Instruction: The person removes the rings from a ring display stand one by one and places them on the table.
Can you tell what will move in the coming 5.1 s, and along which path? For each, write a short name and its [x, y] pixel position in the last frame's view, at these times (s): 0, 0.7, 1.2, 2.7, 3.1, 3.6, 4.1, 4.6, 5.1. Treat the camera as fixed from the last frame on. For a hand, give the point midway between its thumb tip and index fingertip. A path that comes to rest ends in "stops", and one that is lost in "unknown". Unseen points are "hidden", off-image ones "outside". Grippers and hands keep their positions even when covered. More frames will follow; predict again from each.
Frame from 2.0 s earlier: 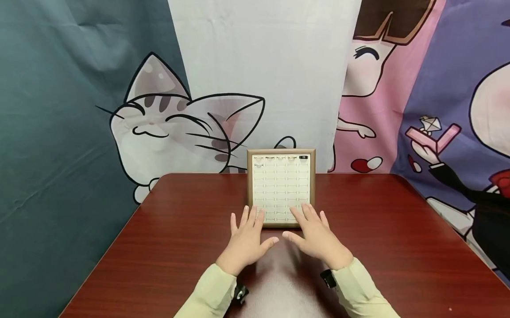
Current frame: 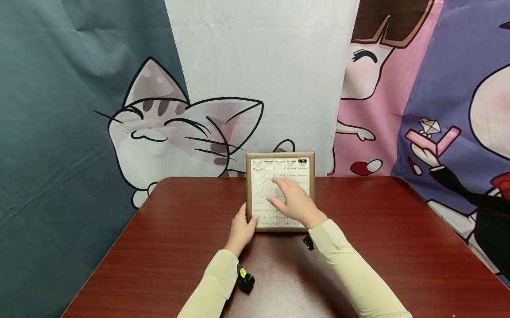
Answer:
right hand: [270, 189] [262, 176] [256, 170] [258, 163] [259, 163] [259, 163] [258, 163] [259, 164] [262, 166]

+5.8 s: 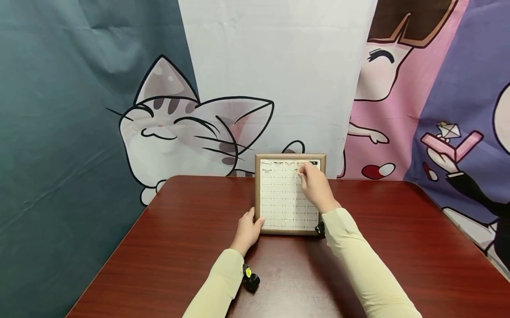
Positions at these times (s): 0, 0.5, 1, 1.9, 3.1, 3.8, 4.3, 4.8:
thin gold ring: [300, 172] [319, 182] [332, 190] [338, 208] [337, 227] stops
right hand: [300, 174] [321, 182] [336, 194] [343, 213] [340, 229] [342, 233] [343, 233] [340, 225]

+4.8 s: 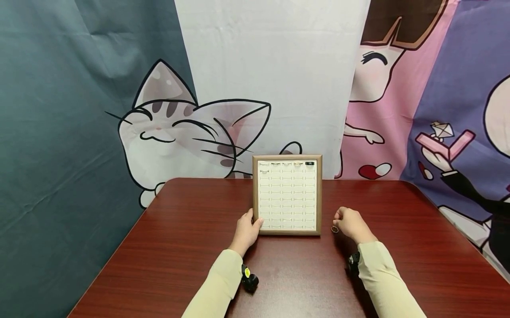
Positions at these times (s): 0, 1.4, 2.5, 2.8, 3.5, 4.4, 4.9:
right hand: [337, 224] [310, 187] [293, 182] [289, 177] [281, 171] [275, 165] [276, 164]

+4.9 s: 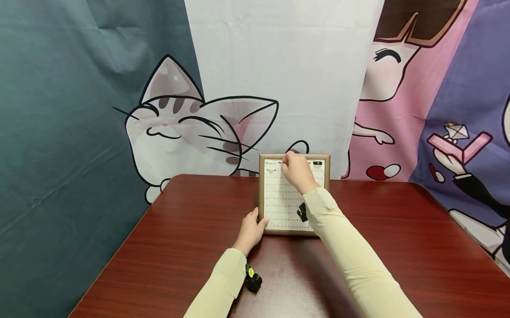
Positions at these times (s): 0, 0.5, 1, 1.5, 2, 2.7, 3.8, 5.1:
dark band ring: [282, 163] [283, 162] [282, 162] [282, 162] [282, 163] [282, 162] [292, 163] [348, 190]
right hand: [284, 163] [284, 164] [284, 165] [284, 165] [286, 166] [286, 166] [296, 168] [353, 195]

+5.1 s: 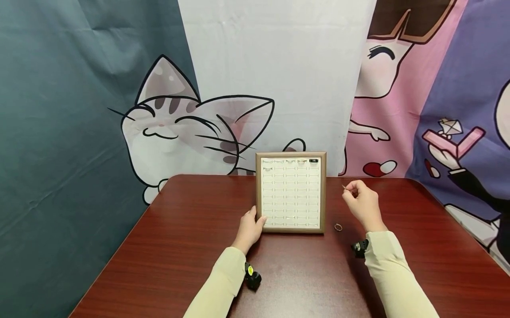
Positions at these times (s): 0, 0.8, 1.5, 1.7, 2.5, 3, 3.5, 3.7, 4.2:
dark band ring: [344, 187] [351, 207] [351, 220] [350, 222] [349, 228] [349, 228] [349, 229] [348, 229] hidden
right hand: [349, 192] [356, 213] [355, 224] [355, 225] [354, 231] stops

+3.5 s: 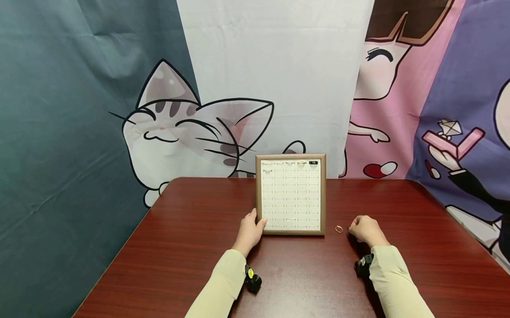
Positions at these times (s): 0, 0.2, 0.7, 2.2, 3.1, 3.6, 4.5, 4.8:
right hand: [355, 233] [355, 233] [354, 230] [314, 180] [292, 166] stops

